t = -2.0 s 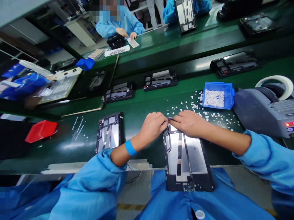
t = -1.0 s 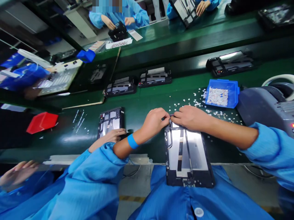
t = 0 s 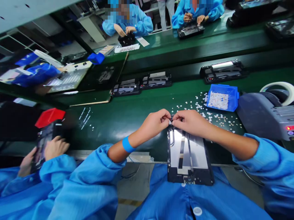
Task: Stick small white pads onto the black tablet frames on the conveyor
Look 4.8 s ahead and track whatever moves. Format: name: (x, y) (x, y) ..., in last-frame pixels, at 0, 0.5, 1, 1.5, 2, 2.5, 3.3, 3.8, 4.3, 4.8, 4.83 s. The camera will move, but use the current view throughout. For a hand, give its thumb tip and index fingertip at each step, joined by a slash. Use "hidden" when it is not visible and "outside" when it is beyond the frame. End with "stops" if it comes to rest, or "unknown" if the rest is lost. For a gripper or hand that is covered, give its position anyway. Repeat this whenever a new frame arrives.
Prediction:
left hand: (166, 121)/(169, 121) (171, 121)/(170, 120) (167, 125)/(168, 127) (168, 127)/(169, 129) (169, 121)/(170, 123) stops
right hand: (175, 123)/(174, 124) (174, 123)/(177, 127) (184, 117)/(179, 117) (182, 122)/(176, 119) stops

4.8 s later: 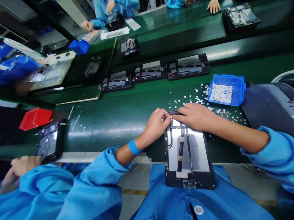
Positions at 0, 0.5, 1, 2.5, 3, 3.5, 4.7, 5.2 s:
black tablet frame with silver panel: (117, 81) (117, 81) (117, 81) (117, 81) (114, 81) hidden (185, 149) (188, 150)
black tablet frame with silver panel: (188, 65) (188, 65) (188, 65) hidden hidden (151, 64) hidden hidden

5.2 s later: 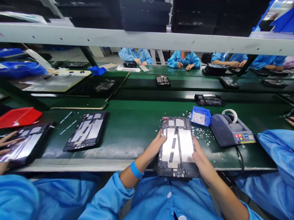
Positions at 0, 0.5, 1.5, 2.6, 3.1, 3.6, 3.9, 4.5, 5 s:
right hand: (191, 152)/(192, 137) (198, 158)/(194, 142) (166, 122)/(165, 124) (191, 116)/(191, 120) (166, 126)/(166, 129) (169, 126)/(168, 129) (170, 126)/(169, 129) (188, 117)/(187, 119) (171, 126)/(170, 128)

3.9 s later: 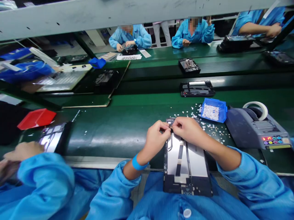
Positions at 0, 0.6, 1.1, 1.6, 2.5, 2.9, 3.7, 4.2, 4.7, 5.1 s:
small strip of tape: hidden hidden hidden hidden hidden hidden hidden (264, 146) (228, 134) (176, 122)
left hand: (168, 130)/(167, 130) (169, 129)/(166, 130) (169, 129)/(168, 130) (169, 129)/(168, 130) (164, 127)/(169, 123) (163, 128)/(168, 129) (162, 128)/(170, 124) (163, 127)/(168, 120) (187, 130)/(187, 126) (171, 121)/(169, 125)
right hand: (176, 127)/(175, 131) (199, 116)/(198, 118) (178, 126)/(177, 129) (195, 118)/(196, 122) (174, 121)/(178, 127) (176, 121)/(174, 124) (250, 144)/(248, 144) (271, 147)/(267, 149) (227, 138)/(227, 140) (184, 125)/(180, 126)

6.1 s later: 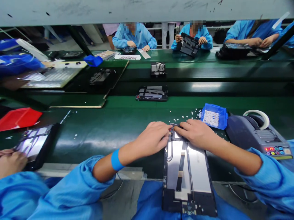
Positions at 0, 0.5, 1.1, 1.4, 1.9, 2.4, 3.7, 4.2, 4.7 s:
black tablet frame with silver panel: (187, 171) (187, 171) (187, 171) (187, 171) (187, 171) (187, 171) hidden (105, 139) (105, 139)
left hand: (166, 136)/(168, 139) (172, 129)/(171, 132) (173, 129)/(172, 132) (172, 128)/(172, 132) (170, 129)/(171, 131) (172, 129)/(170, 126) unknown
right hand: (183, 133)/(176, 129) (185, 132)/(178, 130) (185, 133)/(177, 130) (185, 133)/(177, 129) (184, 133)/(178, 130) (184, 133)/(177, 129) (193, 144)/(185, 139) (190, 131)/(185, 128) (179, 123)/(173, 122)

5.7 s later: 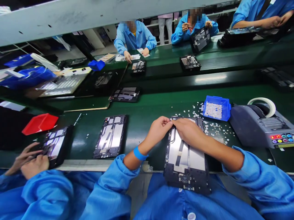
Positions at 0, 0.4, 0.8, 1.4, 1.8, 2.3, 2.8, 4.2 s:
left hand: (171, 123)/(170, 124) (170, 124)/(172, 125) (172, 125)/(174, 126) (172, 124)/(171, 124) (171, 125)/(172, 125) (170, 123)/(169, 123) (169, 123)/(175, 119) (171, 118)/(174, 118)
right hand: (177, 126)/(171, 125) (174, 122)/(172, 122) (187, 116)/(186, 119) (175, 123)/(175, 126) (177, 122)/(176, 125) (214, 111)/(214, 114) (179, 116)/(181, 122) (196, 121)/(189, 119)

